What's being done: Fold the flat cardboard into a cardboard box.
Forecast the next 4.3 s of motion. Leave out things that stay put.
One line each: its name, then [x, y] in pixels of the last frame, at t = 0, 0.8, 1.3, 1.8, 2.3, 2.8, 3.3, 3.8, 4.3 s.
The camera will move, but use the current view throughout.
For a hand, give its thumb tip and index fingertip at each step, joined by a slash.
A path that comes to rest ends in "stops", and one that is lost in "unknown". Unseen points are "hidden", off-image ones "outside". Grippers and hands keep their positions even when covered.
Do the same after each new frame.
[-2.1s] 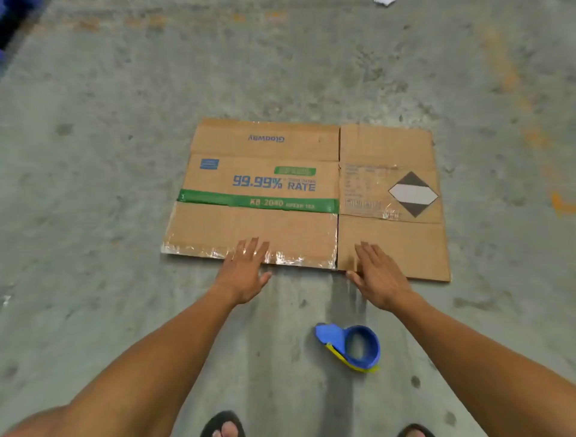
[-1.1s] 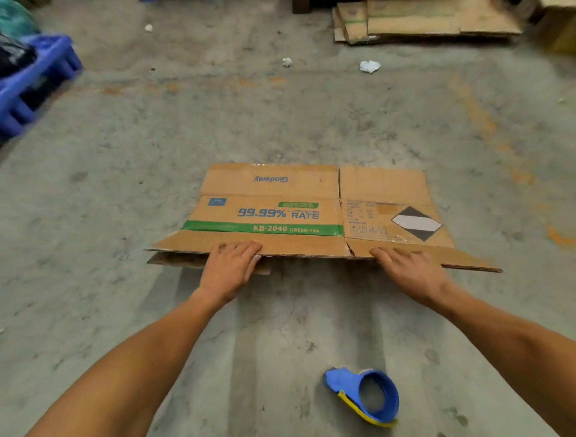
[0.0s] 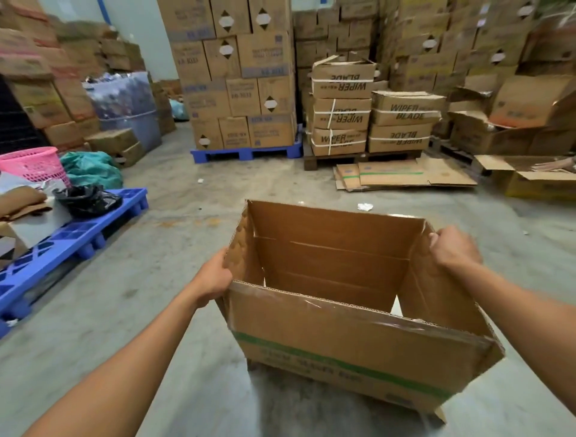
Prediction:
cardboard box with green stripe: [347, 306] [355, 314] [355, 315] [362, 331] [362, 355] [357, 361] stops
left hand: [238, 268]/[244, 254] [241, 299]/[246, 248] [246, 303]/[251, 253] [261, 319]/[264, 276] [266, 335]/[264, 282] [293, 375]/[277, 298] [277, 333]/[268, 297] [302, 332]/[300, 304] [339, 386]/[322, 366]
right hand: [433, 234]/[435, 245] [456, 275]/[445, 234] [465, 283]/[455, 236] [455, 320]/[452, 275] [462, 328]/[452, 285] [409, 330]/[409, 293] [421, 389]/[409, 349] [404, 378]/[407, 352] [399, 376]/[408, 359]

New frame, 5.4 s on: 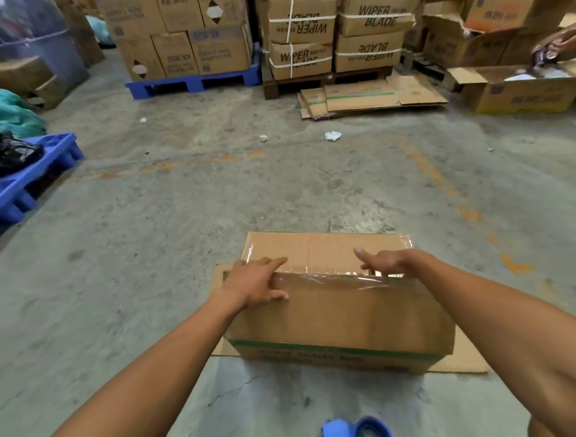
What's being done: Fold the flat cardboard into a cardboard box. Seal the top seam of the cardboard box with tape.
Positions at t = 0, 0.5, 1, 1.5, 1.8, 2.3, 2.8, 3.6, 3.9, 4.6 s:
cardboard box with green stripe: [335, 297] [332, 300] [325, 321] [328, 324] [324, 326] [325, 325] [323, 330] stops
blue and yellow tape dispenser: [357, 428] [357, 428] [357, 428] outside outside outside [301, 311] [311, 302] [304, 300] [300, 289]
left hand: [290, 292]/[287, 255] [280, 297]/[263, 271] [272, 326]/[251, 298] [267, 324]/[249, 298] [267, 324]/[249, 299] [266, 325]/[249, 298] [252, 314]/[252, 303] [273, 295]/[282, 301] [264, 295]/[269, 300] [195, 302]/[200, 310]
right hand: [354, 249]/[366, 270] [372, 288]/[375, 265] [366, 299]/[366, 275] outside/[325, 435] outside/[328, 429] outside/[301, 418] [283, 306]/[273, 290] [297, 295]/[285, 278] [290, 297]/[278, 279] [280, 288]/[267, 276]

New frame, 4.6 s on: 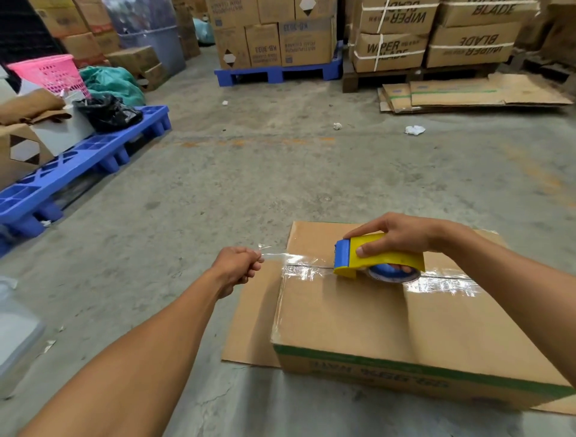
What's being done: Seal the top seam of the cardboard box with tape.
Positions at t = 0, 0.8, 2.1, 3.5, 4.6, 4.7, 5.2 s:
cardboard box with green stripe: [400, 308] [400, 308] [404, 307] [391, 299] [394, 303] stops
blue and yellow tape dispenser: [378, 259] [383, 264] [380, 266] [428, 262] [434, 273] [436, 273] [496, 275]
left hand: [258, 253]/[262, 261] [267, 263]/[272, 270] [322, 270]/[319, 243] [318, 287]/[308, 257] [394, 301]/[381, 264] [394, 301]/[381, 264] [449, 312]/[417, 265]
right hand: [356, 250]/[342, 237] [359, 256]/[346, 243] [355, 259]/[343, 246] [401, 258]/[385, 252] [417, 264]/[400, 255] [419, 264]/[401, 255] [476, 271]/[456, 263]

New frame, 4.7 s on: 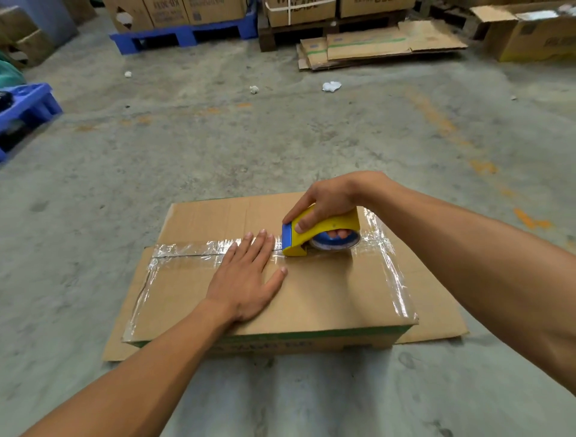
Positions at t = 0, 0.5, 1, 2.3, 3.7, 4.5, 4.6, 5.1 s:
cardboard box with green stripe: [275, 270] [274, 271] [247, 275] [205, 275] [198, 274] stops
blue and yellow tape dispenser: [321, 231] [375, 222] [350, 231] [361, 234] [358, 231] [357, 240] [408, 279] [383, 242]
left hand: [282, 266]/[271, 230] [330, 267]/[305, 226] [315, 276]/[294, 233] [322, 271]/[306, 229] [315, 272]/[302, 230] [317, 271]/[304, 227] [317, 274]/[305, 230] [322, 273]/[321, 238]
right hand: [296, 225]/[284, 218] [349, 222]/[336, 217] [326, 226]/[311, 219] [338, 229]/[323, 221] [332, 227]/[318, 222] [340, 247]/[330, 242] [380, 285]/[374, 278] [352, 237]/[347, 231]

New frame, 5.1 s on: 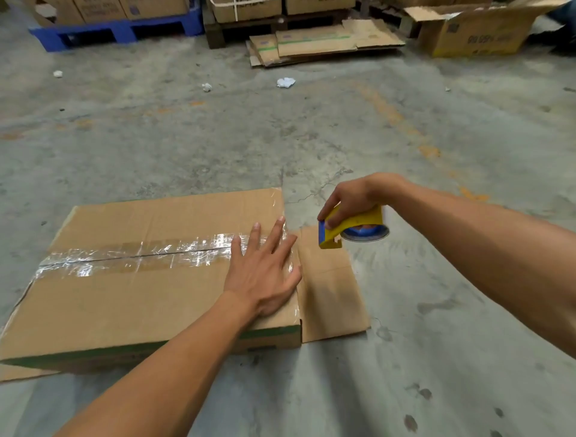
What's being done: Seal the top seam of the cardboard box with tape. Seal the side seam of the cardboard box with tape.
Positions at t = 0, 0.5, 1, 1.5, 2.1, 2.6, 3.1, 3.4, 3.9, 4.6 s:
cardboard box with green stripe: [169, 278] [166, 280] [194, 306] [213, 304] [213, 304] [213, 304] [213, 304] [213, 304] [206, 300] [196, 308]
blue and yellow tape dispenser: [353, 226] [358, 224] [390, 218] [372, 213] [353, 225] [356, 255] [335, 243] [328, 244] [324, 255] [322, 258]
left hand: [300, 262]/[294, 229] [303, 261]/[299, 243] [326, 248]/[317, 251] [315, 210]/[321, 212] [298, 224]/[300, 223] [271, 175]/[267, 177] [272, 186]/[269, 189] [273, 190]/[271, 195] [266, 183]/[257, 172] [279, 232]/[297, 210]
right hand: [325, 225]/[318, 219] [335, 212]/[326, 208] [370, 204]/[354, 195] [357, 197]/[332, 184] [333, 206]/[314, 191] [332, 223]/[324, 202] [314, 214]/[311, 198] [306, 216]/[305, 201] [303, 227]/[304, 211] [300, 233]/[303, 218]

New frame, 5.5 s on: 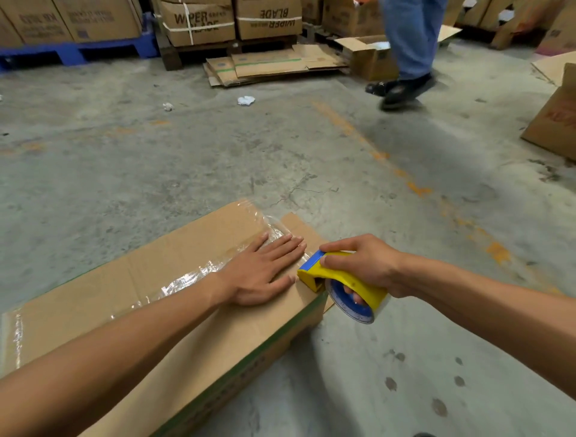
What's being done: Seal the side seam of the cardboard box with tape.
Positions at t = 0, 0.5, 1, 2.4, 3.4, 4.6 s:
cardboard box with green stripe: [176, 320] [169, 318] [172, 321] [180, 300] [176, 296] [191, 295]
blue and yellow tape dispenser: [345, 284] [372, 298] [381, 310] [379, 283] [346, 245] [319, 225]
left hand: [294, 272]/[303, 240] [285, 259]/[297, 233] [286, 261]/[298, 235] [326, 270]/[323, 267] [289, 235]/[285, 232] [238, 192]/[231, 194]
right hand: [323, 257]/[319, 245] [347, 273]/[339, 260] [356, 286]/[347, 269] [351, 261]/[353, 253] [323, 221]/[325, 215] [300, 201]/[301, 197]

